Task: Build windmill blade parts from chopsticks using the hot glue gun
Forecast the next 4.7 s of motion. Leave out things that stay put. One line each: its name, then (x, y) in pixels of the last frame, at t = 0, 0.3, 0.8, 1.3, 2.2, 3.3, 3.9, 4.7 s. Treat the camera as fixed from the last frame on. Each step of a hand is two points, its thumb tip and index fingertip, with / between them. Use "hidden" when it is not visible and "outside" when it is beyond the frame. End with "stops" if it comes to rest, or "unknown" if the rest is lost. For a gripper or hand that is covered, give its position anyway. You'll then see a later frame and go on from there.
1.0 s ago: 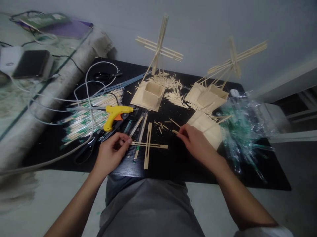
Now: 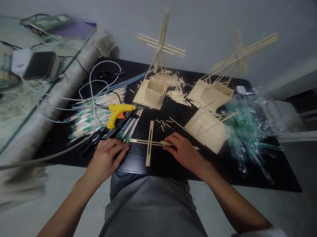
yellow hot glue gun: (119, 111) (119, 111) (119, 111) (119, 110) (102, 115) (140, 98) (137, 99) (140, 105)
joined pair of wooden chopsticks: (179, 145) (173, 142) (170, 141) (181, 136) (177, 131) (169, 124) (171, 122) (170, 119)
left hand: (127, 148)/(130, 145) (126, 145)/(129, 144) (141, 141)/(141, 139) (111, 115)/(106, 113) (119, 128)/(116, 128) (155, 109)/(149, 110) (152, 108)/(146, 107) (155, 115)/(151, 113)
right hand: (164, 146)/(162, 145) (164, 146)/(163, 141) (155, 143)/(148, 140) (177, 136)/(173, 131) (171, 133)/(170, 130) (153, 117)/(158, 124) (161, 114)/(158, 112) (157, 115)/(156, 113)

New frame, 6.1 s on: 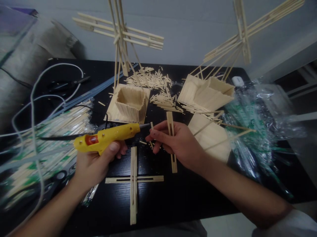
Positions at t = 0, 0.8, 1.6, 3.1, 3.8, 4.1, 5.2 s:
yellow hot glue gun: (106, 138) (107, 137) (97, 116) (119, 93) stops
joined pair of wooden chopsticks: (172, 142) (172, 143) (170, 147) (173, 152) (158, 149) (154, 141) (150, 137)
short wooden stick piece: (152, 127) (151, 127) (149, 128) (144, 131) (131, 132) (143, 134) (141, 133)
left hand: (119, 141)/(122, 148) (120, 141)/(121, 148) (112, 120)/(122, 131) (143, 136)/(146, 136) (133, 136)/(130, 136) (137, 143)/(139, 138) (134, 142)/(138, 138)
right hand: (146, 130)/(151, 133) (146, 129)/(148, 134) (145, 131)/(148, 133) (141, 142)/(145, 143) (149, 147)/(140, 136) (145, 138)/(137, 140) (148, 145)/(138, 134)

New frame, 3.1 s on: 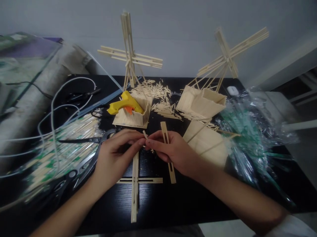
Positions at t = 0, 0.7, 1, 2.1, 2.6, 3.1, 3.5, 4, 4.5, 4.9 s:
joined pair of wooden chopsticks: (168, 152) (157, 151) (154, 144) (150, 141) (149, 141) (147, 143) stops
short wooden stick piece: (145, 135) (134, 135) (144, 138) (143, 137) (142, 138) hidden hidden hidden hidden hidden
left hand: (144, 139)/(146, 139) (136, 139)/(133, 139) (139, 145)/(141, 141) (136, 144)/(140, 140) (138, 144)/(140, 141) (137, 143)/(140, 140) (133, 142)/(138, 138) (135, 142)/(148, 141) (136, 144)/(141, 141) (139, 145)/(143, 148)
right hand: (142, 143)/(145, 145) (149, 149)/(141, 139) (146, 141)/(139, 143) (148, 147)/(140, 138) (149, 148)/(141, 132) (149, 152)/(140, 134) (147, 150)/(141, 141) (140, 140)/(146, 155) (139, 142)/(148, 159) (140, 143)/(150, 159)

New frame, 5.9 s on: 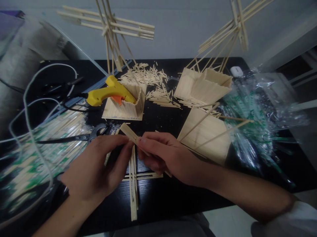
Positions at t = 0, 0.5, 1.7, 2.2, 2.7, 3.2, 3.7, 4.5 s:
joined pair of wooden chopsticks: (146, 149) (146, 150) (139, 145) (143, 154) (143, 165) (142, 164) (140, 166) (138, 164)
right hand: (132, 139)/(144, 159) (132, 136)/(144, 158) (129, 140)/(144, 161) (129, 143)/(136, 163) (130, 145)/(135, 167) (132, 145)/(135, 167) (131, 148)/(135, 168) (128, 153)/(133, 176)

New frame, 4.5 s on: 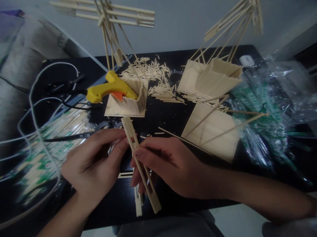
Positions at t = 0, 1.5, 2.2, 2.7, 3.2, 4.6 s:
yellow hot glue gun: (111, 87) (111, 87) (111, 87) (111, 87) (113, 88) (116, 136)
joined pair of wooden chopsticks: (140, 163) (154, 148) (130, 126) (144, 124) (144, 130) (165, 107)
short wooden stick piece: hidden (131, 132) (120, 126) hidden hidden hidden
left hand: (127, 136)/(126, 135) (117, 125)/(121, 117) (104, 115)/(108, 124) (61, 108)/(58, 113) (95, 86)/(101, 93) (126, 145)/(127, 144)
right hand: (129, 152)/(135, 174) (142, 131)/(142, 147) (147, 133)/(149, 128) (160, 137)/(164, 136) (160, 149)/(158, 144) (167, 134)/(171, 134)

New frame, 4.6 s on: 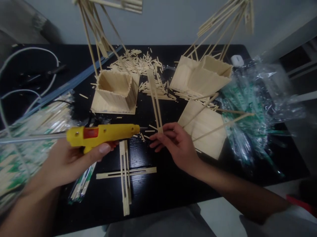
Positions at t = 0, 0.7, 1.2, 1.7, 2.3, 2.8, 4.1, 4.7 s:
yellow hot glue gun: (102, 135) (113, 138) (116, 138) (99, 133) (101, 79) (98, 79) stops
joined pair of wooden chopsticks: (156, 104) (140, 104) (139, 107) (149, 102) (153, 105) (166, 98) (121, 119) (100, 134)
short wooden stick piece: hidden (130, 97) (126, 100) (143, 91) hidden hidden (115, 114) (86, 130)
left hand: (112, 145)/(114, 144) (121, 147)/(124, 147) (122, 148)/(129, 143) (106, 142)/(110, 140) (97, 84)/(96, 83) (146, 130)/(146, 129) (135, 143)/(140, 140) (134, 144)/(143, 142)
right hand: (156, 133)/(161, 132) (152, 137)/(160, 138) (152, 139)/(159, 140) (155, 134)/(163, 136) (158, 132)/(164, 136) (163, 131)/(169, 135) (150, 148)/(155, 139) (152, 149)/(152, 144)

